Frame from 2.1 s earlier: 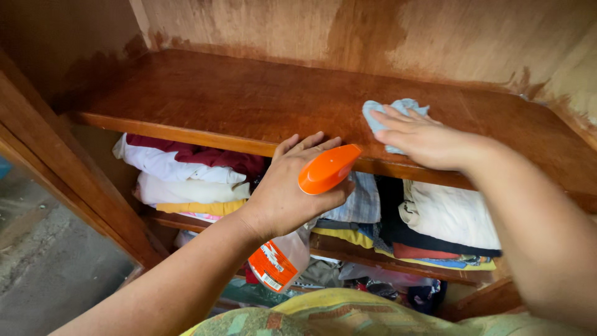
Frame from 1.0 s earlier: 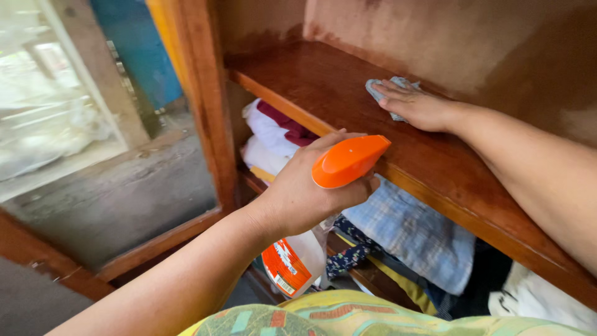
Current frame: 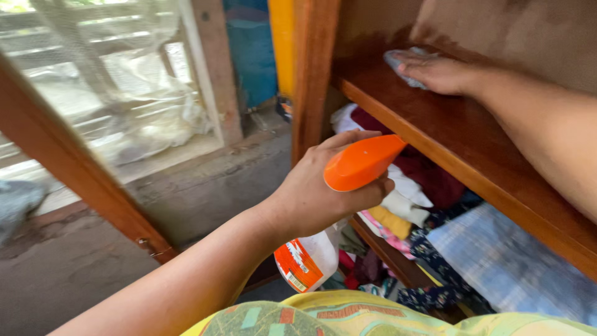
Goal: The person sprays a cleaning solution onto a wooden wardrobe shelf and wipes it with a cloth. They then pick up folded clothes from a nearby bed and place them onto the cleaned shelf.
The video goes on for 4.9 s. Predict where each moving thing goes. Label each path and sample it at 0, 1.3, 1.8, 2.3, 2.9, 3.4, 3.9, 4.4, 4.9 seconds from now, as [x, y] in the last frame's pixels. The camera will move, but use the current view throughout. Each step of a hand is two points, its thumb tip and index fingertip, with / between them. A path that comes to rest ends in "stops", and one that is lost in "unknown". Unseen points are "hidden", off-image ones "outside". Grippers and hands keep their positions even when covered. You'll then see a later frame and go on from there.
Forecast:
spray bottle with orange trigger head: [309, 251] [372, 244] [490, 275] [532, 287] [519, 291] [519, 294] [512, 292] [515, 300] [511, 302]
light blue-grey cloth: [407, 65] [403, 124] outside outside outside outside outside outside outside
left hand: [389, 188]/[385, 166] [443, 189]/[444, 176] outside outside outside outside outside outside outside
right hand: [402, 70]/[393, 54] [409, 178]/[386, 135] [577, 257]/[559, 224] outside outside outside outside outside outside

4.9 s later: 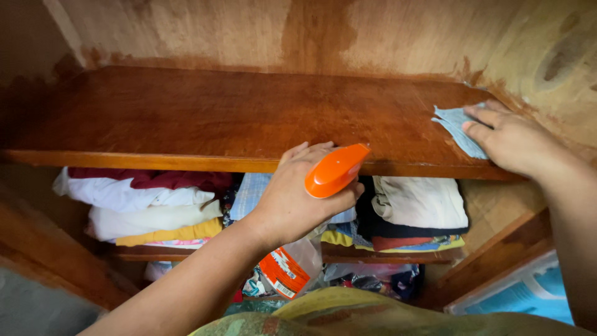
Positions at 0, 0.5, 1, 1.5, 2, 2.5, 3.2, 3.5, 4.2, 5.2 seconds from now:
spray bottle with orange trigger head: [292, 260] [301, 254] [283, 249] [258, 263] [249, 283] [245, 300] outside outside outside outside
light blue-grey cloth: [464, 128] [492, 116] [451, 78] [356, 67] [263, 74] [279, 146] [187, 138] [190, 144] [47, 145] outside
left hand: [357, 195]/[356, 166] [364, 192]/[361, 163] [352, 187]/[341, 172] [318, 187]/[313, 165] [298, 192]/[288, 163] [270, 200]/[265, 181] [178, 242]/[172, 212] [157, 242]/[156, 215] outside outside
right hand: [464, 129]/[465, 115] [500, 123]/[518, 121] [458, 87]/[473, 60] [349, 76]/[352, 66] [262, 87]/[253, 73] [279, 147]/[262, 140] [198, 159]/[171, 132] [224, 164]/[193, 131] [93, 170]/[49, 131] outside

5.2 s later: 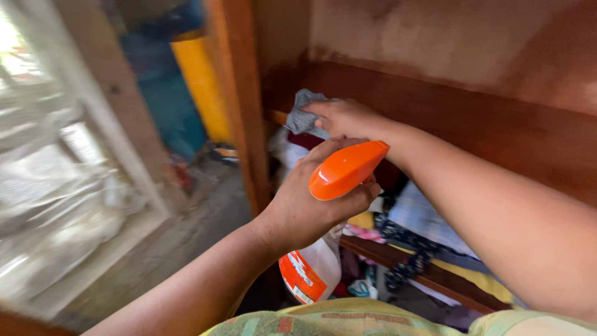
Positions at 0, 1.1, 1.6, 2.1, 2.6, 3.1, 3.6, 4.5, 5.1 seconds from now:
spray bottle with orange trigger head: [311, 261] [431, 300] [447, 301] [454, 302] [454, 302] [484, 310] [492, 319] [494, 322] [497, 320]
light blue-grey cloth: [306, 112] [587, 158] [505, 135] outside outside outside outside outside outside
left hand: [375, 199]/[374, 180] [529, 254]/[524, 214] [540, 251]/[529, 211] [544, 246]/[535, 206] [541, 252]/[541, 213] [586, 279]/[596, 240] outside outside [596, 279]/outside
right hand: [315, 125]/[302, 109] [586, 159]/[588, 148] [510, 143]/[505, 128] outside outside outside outside outside outside

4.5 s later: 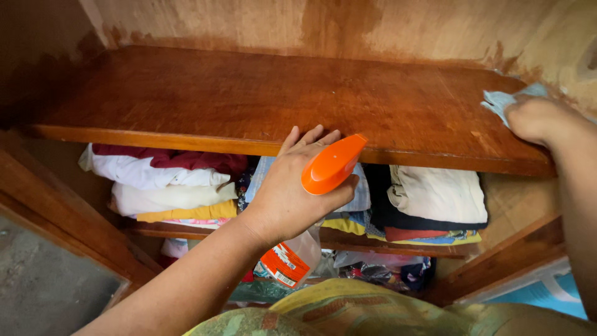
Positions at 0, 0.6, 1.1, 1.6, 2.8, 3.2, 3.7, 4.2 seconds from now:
spray bottle with orange trigger head: [293, 253] [291, 253] [286, 257] [278, 248] [162, 291] [124, 313] [142, 300] [241, 277]
light blue-grey cloth: [506, 104] [419, 109] [390, 89] [383, 101] [301, 50] [189, 72] [138, 113] [333, 137]
left hand: [351, 186]/[352, 145] [345, 184]/[347, 148] [344, 186]/[345, 147] [320, 173]/[313, 159] [184, 180]/[182, 153] [150, 196]/[144, 184] [177, 184]/[168, 169] [295, 188]/[292, 160]
right hand: [514, 106]/[517, 99] [421, 117]/[406, 102] [381, 102]/[378, 83] [388, 117]/[370, 99] [296, 51]/[293, 37] [195, 89]/[187, 78] [179, 165]/[131, 132] [350, 166]/[314, 128]

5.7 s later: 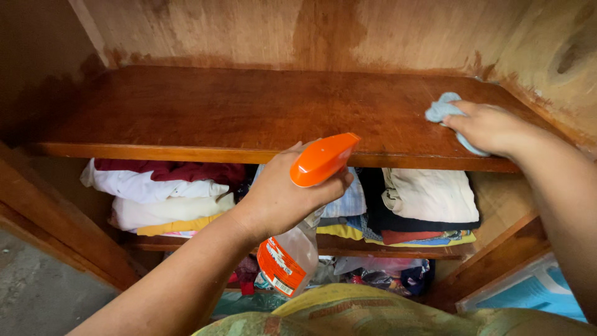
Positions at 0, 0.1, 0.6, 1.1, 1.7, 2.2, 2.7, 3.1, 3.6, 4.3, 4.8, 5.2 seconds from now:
spray bottle with orange trigger head: [289, 252] [289, 253] [278, 255] [274, 253] [289, 246] [273, 251] [213, 277] [202, 308] [232, 331] outside outside outside
light blue-grey cloth: [451, 117] [435, 106] [399, 123] [357, 105] [452, 100] [377, 82] [243, 123] [306, 138] [460, 136] [433, 205] [555, 272] [523, 325]
left hand: [348, 183]/[338, 176] [348, 185]/[340, 173] [330, 184]/[321, 173] [333, 182]/[334, 154] [352, 185]/[355, 157] [320, 180]/[309, 135] [260, 196]/[258, 156] [251, 227]/[256, 183] [292, 257]/[299, 220] [372, 287]/[374, 253] [433, 279]/[428, 250] [478, 327]/[474, 297]
right hand: [448, 121]/[446, 111] [431, 116]/[425, 106] [408, 133]/[393, 120] [365, 129]/[359, 118] [443, 105]/[442, 95] [370, 95]/[364, 86] [250, 158]/[232, 122] [315, 167]/[298, 135] [455, 159]/[453, 125] [441, 231]/[430, 200] outside/[557, 229] [544, 332]/[525, 300]

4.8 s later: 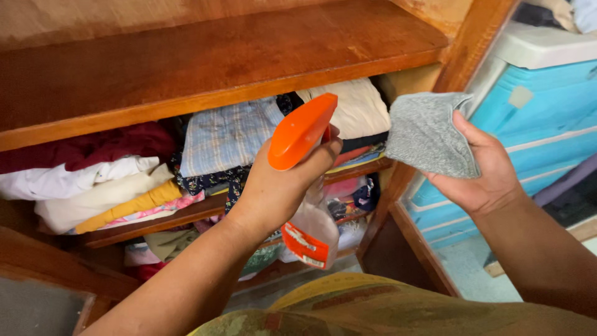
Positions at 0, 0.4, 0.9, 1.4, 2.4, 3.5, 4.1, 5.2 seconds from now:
spray bottle with orange trigger head: [311, 224] [326, 245] [353, 257] [403, 276] outside [418, 317] [574, 322] outside
light blue-grey cloth: [429, 133] [421, 182] [487, 273] [541, 304] outside [461, 249] outside outside
wood-framed glass wardrobe door: [522, 177] [522, 177] [522, 177] [561, 174] [547, 160] [434, 119] [457, 125] [457, 125]
left hand: [336, 149]/[333, 136] [373, 171]/[373, 159] [412, 197]/[414, 177] [489, 244]/[492, 220] outside [499, 261]/[477, 206] outside outside
right hand: [457, 109]/[425, 103] [431, 178]/[420, 166] [493, 268]/[472, 260] [546, 303]/[526, 287] [553, 306]/[520, 284] [456, 235]/[431, 212] outside outside

